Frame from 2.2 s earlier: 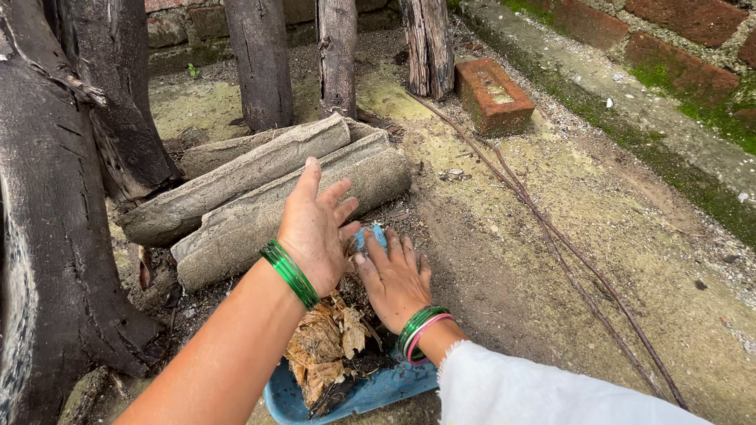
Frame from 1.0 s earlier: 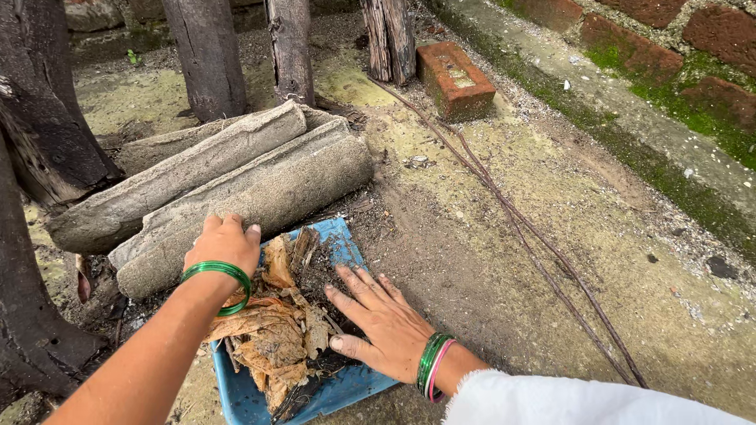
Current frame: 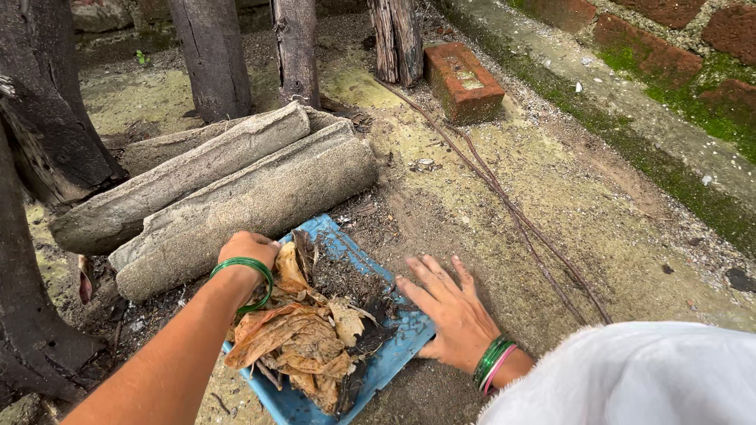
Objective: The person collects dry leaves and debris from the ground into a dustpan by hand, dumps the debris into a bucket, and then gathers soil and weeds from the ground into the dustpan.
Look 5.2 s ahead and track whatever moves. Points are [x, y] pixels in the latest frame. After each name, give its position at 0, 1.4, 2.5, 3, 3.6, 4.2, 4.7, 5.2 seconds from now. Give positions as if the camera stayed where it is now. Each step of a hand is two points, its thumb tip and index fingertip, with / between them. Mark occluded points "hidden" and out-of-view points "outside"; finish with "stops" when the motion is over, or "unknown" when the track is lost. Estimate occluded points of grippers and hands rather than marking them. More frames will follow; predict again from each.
blue plastic dustpan: [331, 321] [472, 237] [649, 118] [687, 140] outside outside outside hidden
bunch of dry leaves and debris: [305, 331] [484, 247] [657, 106] [691, 121] outside outside outside hidden
left hand: [276, 243]/[272, 246] [310, 188]/[307, 188] [553, 70]/[573, 88] [598, 99]/[598, 108] [710, 115]/[719, 130] outside outside unknown
right hand: [401, 352]/[398, 278] [536, 188]/[488, 191] outside/[709, 128] outside outside outside unknown

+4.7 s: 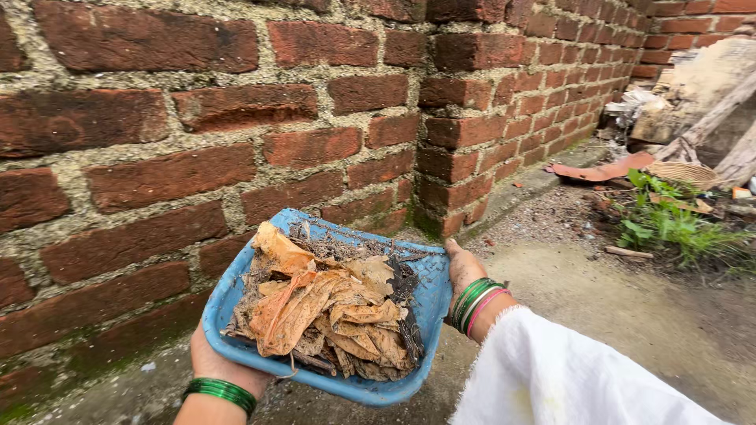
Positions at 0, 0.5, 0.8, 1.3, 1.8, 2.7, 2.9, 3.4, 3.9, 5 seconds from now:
blue plastic dustpan: [334, 305] [472, 250] [557, 236] [726, 242] outside outside outside outside outside outside
bunch of dry leaves and debris: [325, 305] [465, 247] [545, 226] [712, 232] outside outside outside outside outside outside
left hand: [214, 297]/[252, 279] [362, 244]/[405, 239] [452, 218]/[501, 202] [684, 209]/[682, 219] outside outside outside outside outside outside
right hand: [447, 240]/[423, 254] [590, 213]/[572, 226] [687, 205]/[662, 217] outside outside outside outside outside outside outside

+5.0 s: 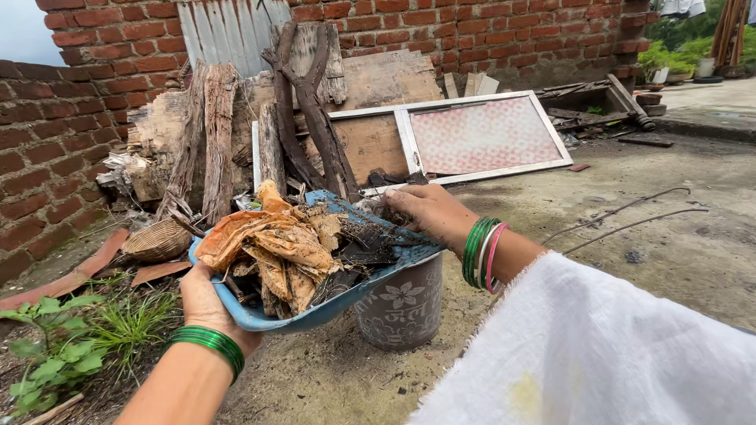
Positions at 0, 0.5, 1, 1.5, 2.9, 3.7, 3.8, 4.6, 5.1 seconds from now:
blue plastic dustpan: [313, 262] [335, 240] [372, 197] [365, 216] [346, 195] [347, 210] [354, 212] [391, 237] [392, 232]
bunch of dry leaves and debris: [283, 254] [310, 225] [325, 187] [343, 194] [335, 176] [329, 191] [333, 193] [377, 217] [377, 216]
left hand: [215, 252]/[255, 239] [261, 213]/[284, 209] [282, 185]/[306, 182] [306, 183]/[324, 187] [296, 175]/[305, 172] [289, 185]/[298, 182] [294, 187]/[300, 189] [340, 200]/[345, 209] [346, 198]/[354, 203]
right hand: [391, 195]/[386, 205] [427, 180]/[417, 196] [440, 170]/[433, 187] [437, 176]/[431, 189] [424, 249]/[415, 255] [431, 257]/[432, 249] [435, 257]/[435, 249] [457, 261]/[452, 251] [466, 256]/[463, 246]

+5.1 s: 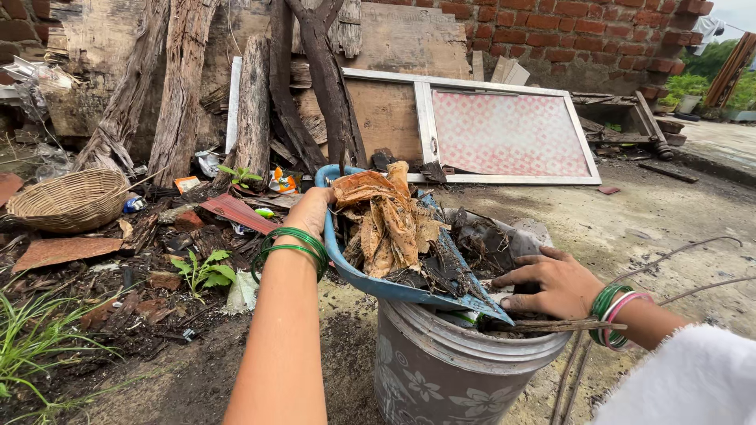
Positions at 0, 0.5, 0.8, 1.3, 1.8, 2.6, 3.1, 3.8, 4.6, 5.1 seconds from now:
blue plastic dustpan: [402, 250] [379, 256] [373, 247] [355, 245] [350, 216] [330, 170] [268, 152] [246, 153] [271, 162] [292, 162]
bunch of dry leaves and debris: [387, 227] [395, 233] [444, 224] [441, 237] [460, 263] [447, 260] [455, 278] [484, 286] stops
left hand: [340, 188]/[349, 197] [319, 183]/[334, 193] [330, 170]/[328, 186] [319, 172]/[304, 189] [339, 143]/[328, 159] [319, 121]/[306, 106] [222, 96]/[215, 93] [191, 98]/[184, 100] [215, 115]/[214, 117] [244, 115]/[241, 111]
right hand: [508, 303]/[496, 282] [381, 209]/[386, 141] [344, 262]/[345, 190] [370, 284]/[367, 215] [397, 292]/[392, 229] [393, 292]/[392, 238] [404, 300]/[398, 260] [372, 271]/[368, 227] [406, 271]/[415, 255] [422, 232]/[421, 224]

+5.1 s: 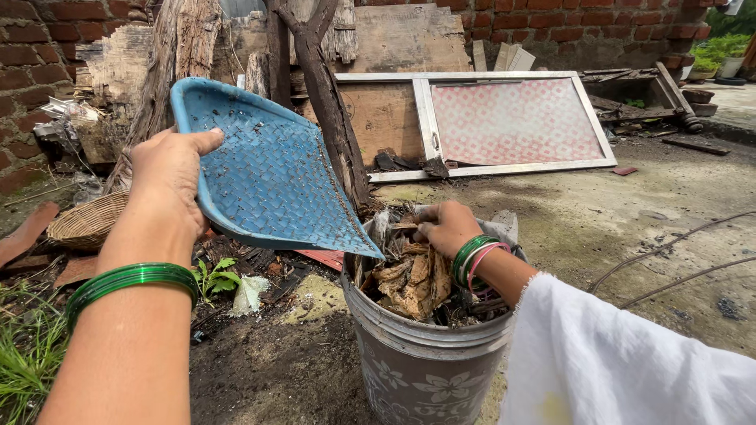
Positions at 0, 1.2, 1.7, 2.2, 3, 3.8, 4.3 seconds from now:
blue plastic dustpan: [269, 171] [325, 159] [284, 148] [281, 153] [341, 177] [323, 164] [300, 164]
left hand: [217, 132]/[217, 129] [271, 129]/[272, 113] [237, 121]/[227, 96] [228, 131]/[221, 110] [277, 132]/[282, 123] [265, 128]/[268, 121] [241, 124]/[238, 110]
right hand: [412, 229]/[414, 221] [310, 225]/[314, 171] [386, 218]/[400, 204] [361, 236]/[349, 236] [291, 171]/[301, 122] [297, 226]/[292, 169] [379, 200]/[399, 202]

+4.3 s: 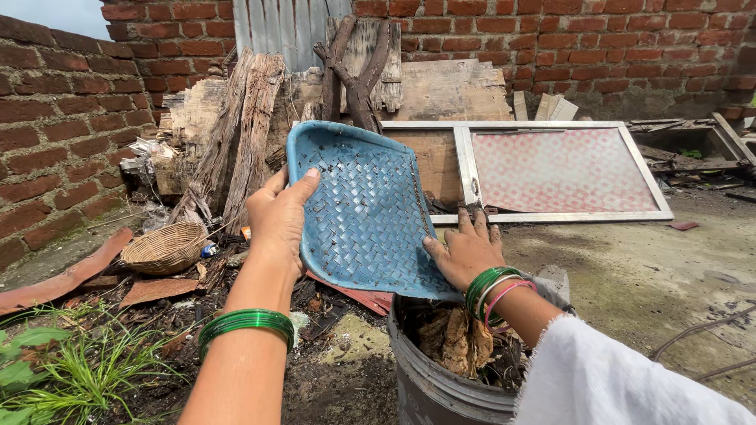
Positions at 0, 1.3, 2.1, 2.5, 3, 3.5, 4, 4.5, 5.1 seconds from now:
blue plastic dustpan: [360, 210] [332, 210] [121, 212] outside outside [62, 353] outside outside outside
left hand: [314, 174]/[312, 162] [277, 183]/[275, 172] [15, 205]/[15, 187] outside outside outside outside outside outside
right hand: [428, 245]/[447, 248] [411, 252]/[418, 217] [336, 281]/[343, 245] [309, 318]/[311, 279] [305, 344]/[304, 308] [305, 370]/[303, 334] outside/[306, 391] [314, 416]/[313, 384] outside/[266, 409]

